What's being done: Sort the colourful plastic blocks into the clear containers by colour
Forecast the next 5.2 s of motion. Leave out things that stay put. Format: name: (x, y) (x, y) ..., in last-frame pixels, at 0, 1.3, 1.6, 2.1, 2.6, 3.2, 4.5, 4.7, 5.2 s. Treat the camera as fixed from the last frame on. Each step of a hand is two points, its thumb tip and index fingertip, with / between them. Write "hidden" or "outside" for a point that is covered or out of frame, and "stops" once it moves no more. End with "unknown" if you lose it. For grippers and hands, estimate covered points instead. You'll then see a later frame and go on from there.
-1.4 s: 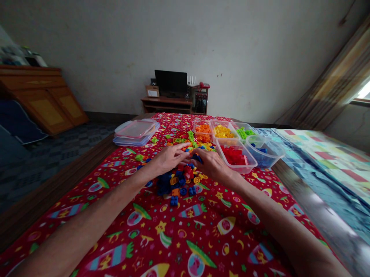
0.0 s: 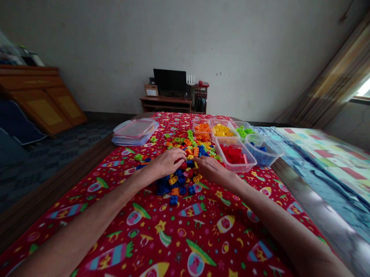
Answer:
small yellow blocks: hidden hidden (186, 156) (190, 159) (195, 159) hidden hidden hidden hidden
pile of mixed colour blocks: (182, 166) (182, 166) (182, 166) (182, 166) (182, 166) (182, 166) (184, 167) (182, 167) (180, 158)
left hand: (184, 160)/(187, 163) (191, 170)/(192, 169) (187, 159)/(186, 159) (189, 162)/(188, 163) (193, 163)/(185, 173) (180, 151)/(180, 159) (188, 174)/(184, 146) (183, 148)/(182, 136) (174, 145)/(178, 145)
right hand: (200, 167)/(194, 166) (203, 169)/(198, 170) (196, 177)/(195, 177) (196, 174)/(198, 171) (196, 164)/(197, 167) (224, 124)/(224, 121) (208, 170)/(195, 160) (190, 179)/(182, 168) (179, 177)/(177, 175)

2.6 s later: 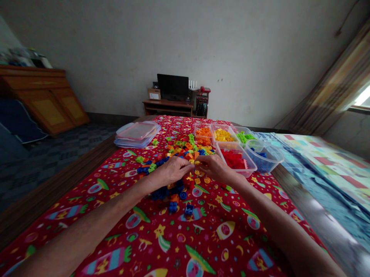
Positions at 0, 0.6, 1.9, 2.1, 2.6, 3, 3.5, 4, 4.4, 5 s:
pile of mixed colour blocks: (182, 172) (182, 172) (186, 171) (185, 170) (182, 162) (186, 167) stops
left hand: (195, 167)/(186, 176) (182, 154)/(181, 162) (189, 177)/(186, 150) (185, 151)/(184, 140) (175, 149)/(180, 149) (180, 153)/(182, 154) (183, 170)/(182, 168) (176, 156)/(176, 157) (175, 157)/(179, 157) (182, 164)/(182, 162)
right hand: (197, 168)/(198, 171) (225, 129)/(225, 126) (208, 174)/(196, 164) (191, 182)/(183, 171) (179, 181)/(178, 179) (206, 151)/(201, 152) (195, 168)/(191, 167) (188, 165)/(184, 166) (189, 159)/(185, 159) (193, 150)/(194, 149)

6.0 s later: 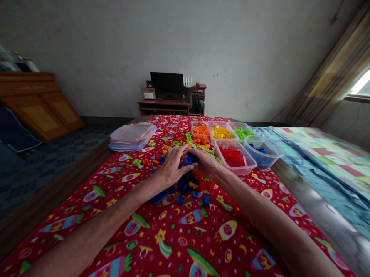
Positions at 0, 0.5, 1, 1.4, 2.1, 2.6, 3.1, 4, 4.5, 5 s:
handful of blue blocks: (188, 160) (187, 160) (262, 129) (260, 149) hidden hidden hidden hidden hidden hidden
handful of blue blocks: hidden hidden hidden hidden (169, 157) (173, 155) (175, 157) (182, 164) (184, 171) (206, 145)
left hand: (193, 164)/(189, 145) (190, 163)/(186, 143) (174, 148)/(178, 138) (169, 153)/(173, 149) (172, 159)/(176, 157) (174, 153)/(175, 150) (178, 158)/(179, 154) (182, 152)/(185, 155) (187, 156)/(187, 142) (177, 148)/(181, 138)
right hand: (187, 148)/(187, 151) (182, 154)/(183, 155) (256, 132)/(254, 133) (257, 125)/(253, 123) (200, 157)/(195, 158) (205, 155)/(207, 162) (200, 160)/(200, 159) (181, 151)/(179, 158) (177, 156)/(175, 162) (203, 138)/(204, 137)

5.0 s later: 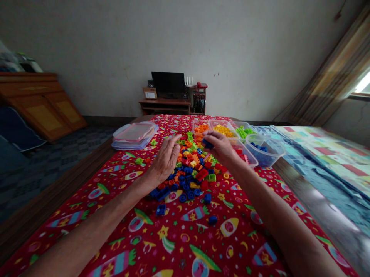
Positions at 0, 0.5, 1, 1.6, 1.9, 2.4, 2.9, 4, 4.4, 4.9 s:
handful of blue blocks: (208, 143) (273, 133) (262, 148) hidden hidden hidden hidden hidden hidden hidden
blue square block: (213, 220) (213, 220) (186, 186) (166, 161) hidden hidden hidden hidden hidden hidden
handful of blue blocks: hidden hidden hidden hidden hidden (196, 163) (199, 160) (191, 165) (190, 156) (191, 156)
left hand: (179, 146)/(183, 136) (206, 180)/(215, 174) (212, 213)/(214, 214) (178, 162)/(179, 162) (172, 165)/(177, 160) (180, 170)/(188, 167) (178, 171)/(186, 166) (187, 166)/(184, 163) (187, 158)/(180, 156) (186, 154)/(179, 154)
right hand: (204, 136)/(206, 135) (268, 134)/(265, 131) (267, 121)/(263, 121) (199, 161)/(195, 164) (188, 180)/(181, 174) (194, 172)/(190, 166) (196, 161)/(195, 164) (186, 172)/(187, 166) (188, 165)/(188, 165) (188, 162)/(192, 163)

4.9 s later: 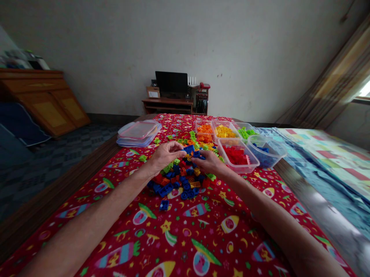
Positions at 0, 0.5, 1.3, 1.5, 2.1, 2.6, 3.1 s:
handful of blue blocks: (194, 154) (254, 131) (265, 148) hidden hidden hidden hidden
handful of orange blocks: hidden hidden hidden hidden (162, 138) (169, 148) (179, 136)
left hand: (189, 152)/(182, 152) (186, 163)/(187, 162) (180, 157)/(186, 149) (188, 159)/(193, 148) (168, 140)/(166, 141) (173, 152)/(173, 148) (182, 141)/(179, 127)
right hand: (191, 160)/(194, 162) (249, 123)/(249, 127) (204, 152)/(199, 150) (198, 157)/(191, 155) (196, 131)/(197, 135) (189, 141)/(187, 141) (181, 135)/(177, 141)

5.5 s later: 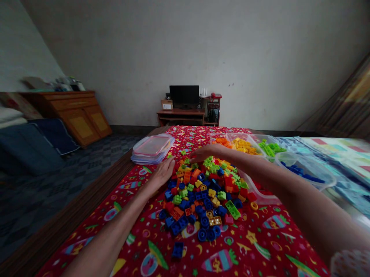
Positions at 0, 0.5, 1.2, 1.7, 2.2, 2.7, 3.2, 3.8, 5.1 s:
pile of mixed colour blocks: (198, 195) (200, 196) (202, 209) (210, 208) stops
handful of green blocks: hidden hidden hidden (232, 161) (216, 162) (225, 156) (225, 161) (260, 140) (274, 150)
left hand: (174, 162)/(176, 157) (186, 151)/(188, 151) (212, 167)/(218, 162) (157, 177)/(158, 170) (204, 170)/(207, 166) (219, 174)/(216, 165) (215, 163)/(214, 159) (199, 151)/(201, 148) (201, 174)/(205, 169)

